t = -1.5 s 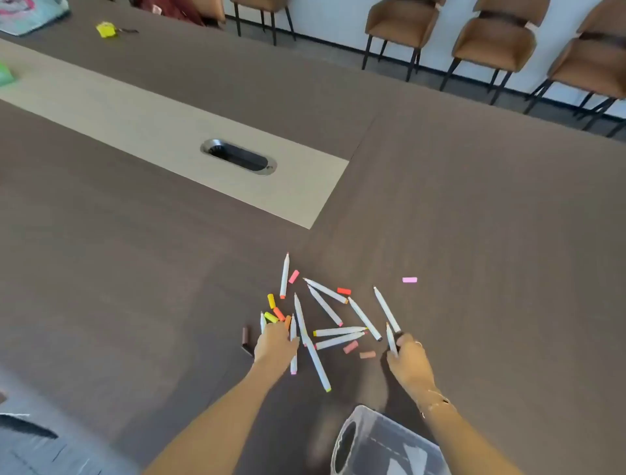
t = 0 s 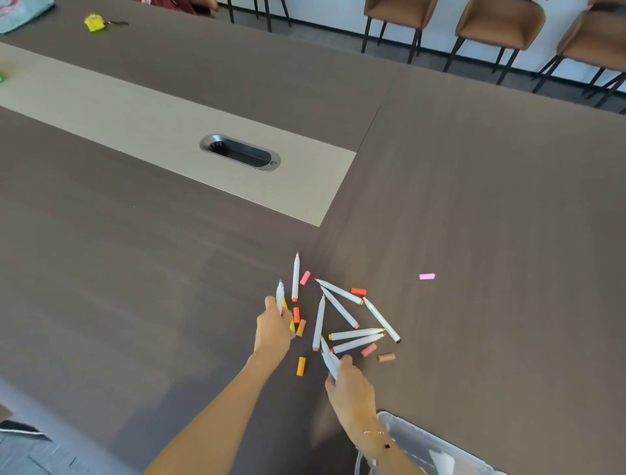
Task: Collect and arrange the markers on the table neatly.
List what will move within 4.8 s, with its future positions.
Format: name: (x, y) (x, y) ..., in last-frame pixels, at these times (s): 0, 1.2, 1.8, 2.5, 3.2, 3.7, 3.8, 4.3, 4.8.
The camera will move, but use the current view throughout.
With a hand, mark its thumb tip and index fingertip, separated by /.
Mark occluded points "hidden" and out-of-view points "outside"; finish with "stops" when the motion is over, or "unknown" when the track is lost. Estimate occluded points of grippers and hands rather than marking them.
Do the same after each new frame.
bunch of white markers with warm-colored tips: (281, 297) (280, 258) (296, 263) (328, 288) (289, 268) (294, 271) (307, 269) (395, 285) (356, 322)
bunch of white markers with warm-colored tips: (331, 360) (376, 325) (384, 308) (384, 313) (352, 279) (345, 278) (364, 280) (423, 297) (400, 346)
left hand: (288, 315)/(278, 308) (284, 266)/(278, 265) (305, 273)/(292, 274) (340, 298)/(333, 305) (297, 272)/(299, 282) (307, 268)/(305, 275) (319, 265)/(319, 271) (405, 283)/(404, 283) (367, 327)/(363, 332)
right hand: (322, 371)/(336, 360) (364, 322)/(357, 339) (389, 316)/(393, 312) (375, 317)/(376, 327) (349, 286)/(359, 290) (340, 287)/(349, 287) (353, 288)/(361, 290) (411, 287)/(413, 284) (384, 337)/(386, 345)

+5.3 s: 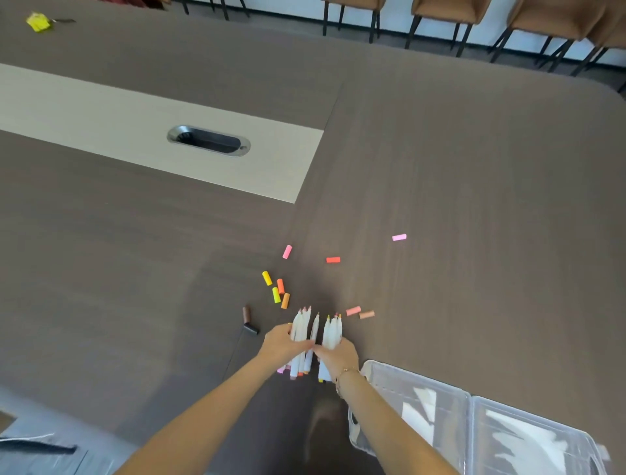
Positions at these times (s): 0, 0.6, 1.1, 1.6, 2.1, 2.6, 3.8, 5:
handful of red, pink and brown marker caps: (360, 312) (360, 312) (360, 312) (360, 312) (360, 312) (360, 312) (352, 310) (399, 236)
left hand: (314, 338)/(301, 339) (303, 328)/(288, 317) (304, 375)/(317, 332) (304, 373)/(313, 337) (312, 375)/(320, 338) (315, 356)/(321, 325) (267, 323)/(257, 321) (246, 297)/(230, 290)
right hand: (308, 343)/(321, 341) (325, 346)/(341, 334) (311, 380)/(324, 324) (307, 409)/(322, 351) (317, 403)/(331, 342) (318, 375)/(331, 331) (349, 297)/(359, 312) (406, 259)/(400, 235)

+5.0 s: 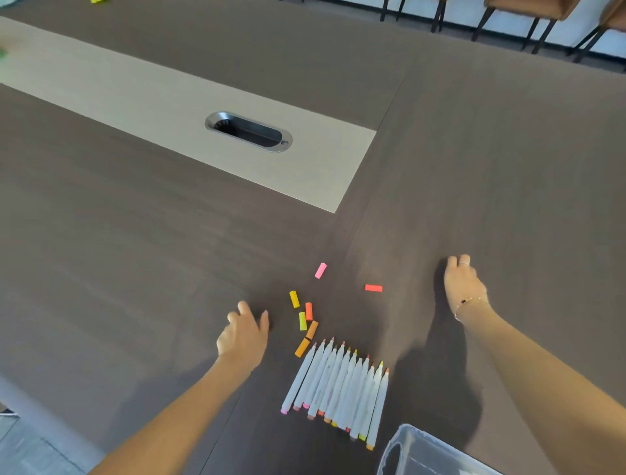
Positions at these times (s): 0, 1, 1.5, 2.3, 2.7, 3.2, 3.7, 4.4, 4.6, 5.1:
handful of yellow, pink and dark marker caps: (297, 311) (302, 311) (295, 307) (294, 311) (295, 305) (300, 302) (315, 263) (350, 313) stops
handful of red, pink and brown marker caps: (458, 269) (377, 282) (326, 306) (332, 289) (342, 293) (314, 327) (354, 303) (372, 323) (373, 323) (378, 329)
left hand: (268, 318)/(252, 306) (286, 304)/(298, 276) (291, 295)/(288, 297) (300, 323)/(295, 304) (288, 306)/(287, 304) (296, 305)/(297, 286) (305, 271)/(301, 256) (355, 318)/(361, 310) (356, 320)/(364, 303) (349, 328)/(368, 305)
right hand: (462, 299)/(458, 268) (368, 275)/(382, 272) (319, 308)/(320, 296) (327, 291)/(328, 272) (344, 303)/(338, 280) (330, 325)/(308, 316) (365, 306)/(353, 284) (363, 321)/(366, 309) (363, 321)/(366, 308) (362, 326)/(364, 307)

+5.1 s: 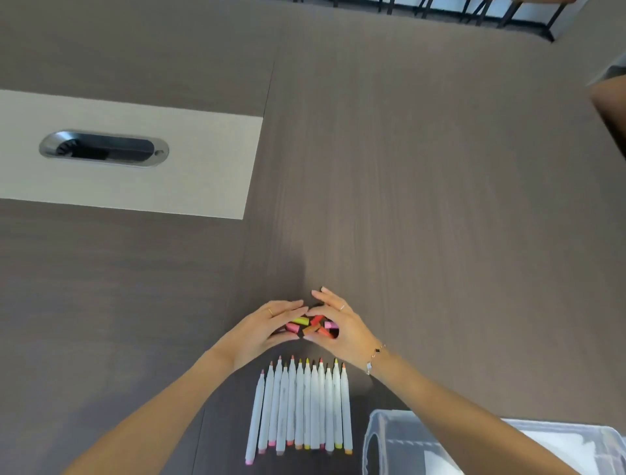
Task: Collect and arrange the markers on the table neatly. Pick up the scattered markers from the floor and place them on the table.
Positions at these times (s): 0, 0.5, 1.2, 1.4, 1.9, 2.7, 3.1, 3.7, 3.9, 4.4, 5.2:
left hand: (294, 338)/(306, 307) (288, 313)/(300, 296) (391, 323)/(402, 308) (561, 398)/(570, 386) outside outside outside outside outside outside outside
right hand: (306, 332)/(303, 311) (349, 333)/(338, 299) (484, 380)/(461, 370) outside outside outside outside outside outside outside outside

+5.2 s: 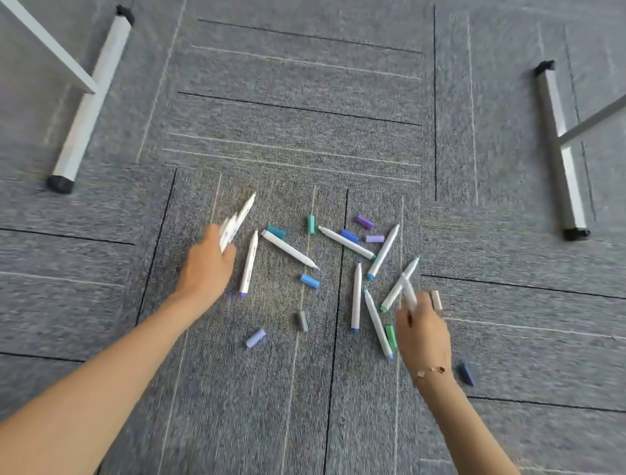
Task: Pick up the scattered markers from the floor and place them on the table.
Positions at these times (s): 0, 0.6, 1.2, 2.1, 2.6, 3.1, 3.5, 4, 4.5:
bunch of white markers with cool-colored tips: (229, 231) (238, 210) (252, 209) (275, 221) (323, 231) (294, 201) (261, 230) (269, 237) (275, 238)
bunch of white markers with cool-colored tips: (408, 295) (379, 285) (427, 257) (401, 236) (429, 254) (417, 246) (376, 255) (380, 256) (383, 248)
left hand: (230, 242)/(225, 236) (243, 221)/(226, 214) (255, 226)/(252, 202) (291, 224)/(284, 226) (349, 226)/(335, 237) (314, 199)/(309, 200) (277, 229)/(272, 240) (287, 234)/(281, 246) (287, 239)/(282, 245)
right hand: (403, 305)/(406, 306) (370, 292)/(379, 302) (414, 268)/(418, 267) (380, 239)/(394, 252) (406, 260)/(412, 266) (395, 238)/(398, 248) (360, 245)/(365, 249) (358, 252)/(364, 256) (363, 244)/(367, 244)

